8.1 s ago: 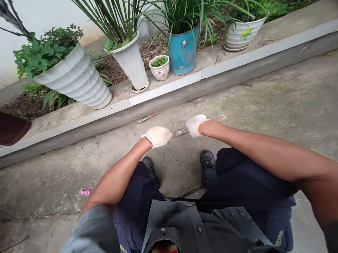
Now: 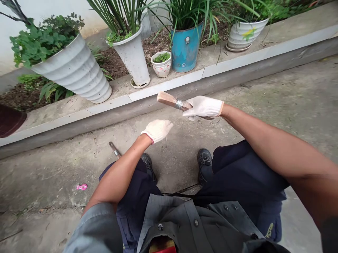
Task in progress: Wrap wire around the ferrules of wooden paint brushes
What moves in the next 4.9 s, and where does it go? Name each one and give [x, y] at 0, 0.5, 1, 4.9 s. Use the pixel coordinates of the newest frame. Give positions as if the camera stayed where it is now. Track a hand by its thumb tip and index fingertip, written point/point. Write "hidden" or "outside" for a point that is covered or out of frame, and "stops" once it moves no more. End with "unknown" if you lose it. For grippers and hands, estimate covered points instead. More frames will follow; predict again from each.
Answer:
wide wooden paint brush: [184, 105] [183, 122] [179, 133] hidden
thin metal wire: [176, 115] [174, 125] [167, 130] hidden
left hand: [172, 124]/[167, 129] [171, 125]/[166, 129] [161, 122]/[159, 125] [131, 120]/[131, 118]
right hand: [184, 118]/[187, 117] [191, 128]/[190, 126] [187, 137]/[189, 134] unknown

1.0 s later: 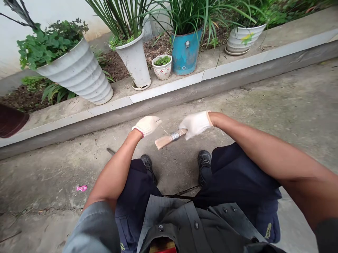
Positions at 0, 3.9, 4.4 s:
wide wooden paint brush: [180, 134] hidden [180, 104]
thin metal wire: [167, 131] hidden [173, 108]
left hand: [162, 123]/[159, 127] [132, 121]/[132, 119] [171, 126]/[174, 123]

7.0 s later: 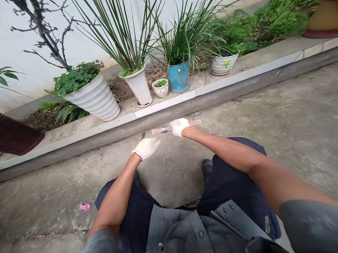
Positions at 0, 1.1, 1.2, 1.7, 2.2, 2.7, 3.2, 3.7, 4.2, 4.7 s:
wide wooden paint brush: [168, 129] [176, 128] [178, 141] [176, 127] [185, 161] [178, 122] [181, 139] [180, 153] [175, 126] [179, 148]
thin metal wire: [162, 135] [170, 134] [173, 143] [170, 135] [173, 153] [172, 132] [174, 144] [169, 150] [169, 133] [166, 143]
left hand: [159, 142]/[156, 148] [166, 143]/[165, 147] [164, 142]/[163, 145] [170, 145]/[168, 150] [166, 144]/[164, 148] [168, 145]/[166, 151] [170, 147]/[166, 152] [164, 143]/[161, 146] [168, 142]/[166, 147] [157, 137]/[157, 141]
right hand: [173, 133]/[174, 130] [176, 137]/[180, 134] [182, 151]/[185, 147] [180, 135]/[181, 132] [193, 163]/[191, 158] [179, 132]/[183, 131] [184, 144]/[185, 141] [189, 159]/[190, 155] [179, 134]/[182, 132] [186, 156]/[187, 150]

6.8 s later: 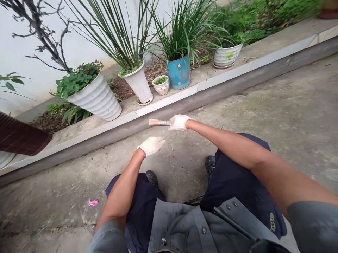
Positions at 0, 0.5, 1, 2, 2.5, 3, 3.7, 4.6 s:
wide wooden paint brush: [167, 123] [176, 150] [162, 129] [163, 137] [164, 127] [170, 153] [163, 140] [161, 150]
thin metal wire: [163, 131] [166, 146] [158, 133] [160, 134] [161, 134] [161, 149] [159, 140] [155, 147]
left hand: [165, 141]/[162, 148] [158, 140]/[155, 145] [160, 141]/[157, 147] unknown
right hand: [170, 131]/[173, 128] [185, 152]/[184, 148] [165, 137]/[170, 135] [168, 147]/[171, 143] [168, 133]/[171, 130] [179, 155]/[178, 151] [169, 148]/[172, 144] [168, 157]/[171, 152]

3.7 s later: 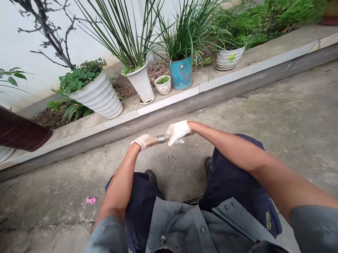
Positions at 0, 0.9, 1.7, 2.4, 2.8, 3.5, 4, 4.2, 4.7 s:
wide wooden paint brush: [164, 138] [162, 149] [159, 144] [153, 124] [170, 142] [162, 127] [173, 126] [167, 120] [178, 143]
thin metal wire: [160, 139] [156, 146] [155, 145] [150, 130] [161, 139] [156, 130] [169, 134] [162, 129] [169, 142]
left hand: [156, 143]/[153, 147] [152, 142]/[149, 146] [150, 148]/[147, 150] [151, 143]/[148, 147] [154, 134]/[152, 139] [152, 139]/[150, 142] [167, 146]/[163, 151] [164, 145]/[159, 150] [163, 139]/[159, 144]
right hand: [170, 146]/[173, 143] [169, 155]/[171, 150] [165, 152]/[167, 148] [154, 135]/[159, 132] [177, 144]/[176, 141] [165, 138]/[169, 135] [179, 131]/[180, 128] [169, 128]/[173, 125] [186, 144]/[185, 142]

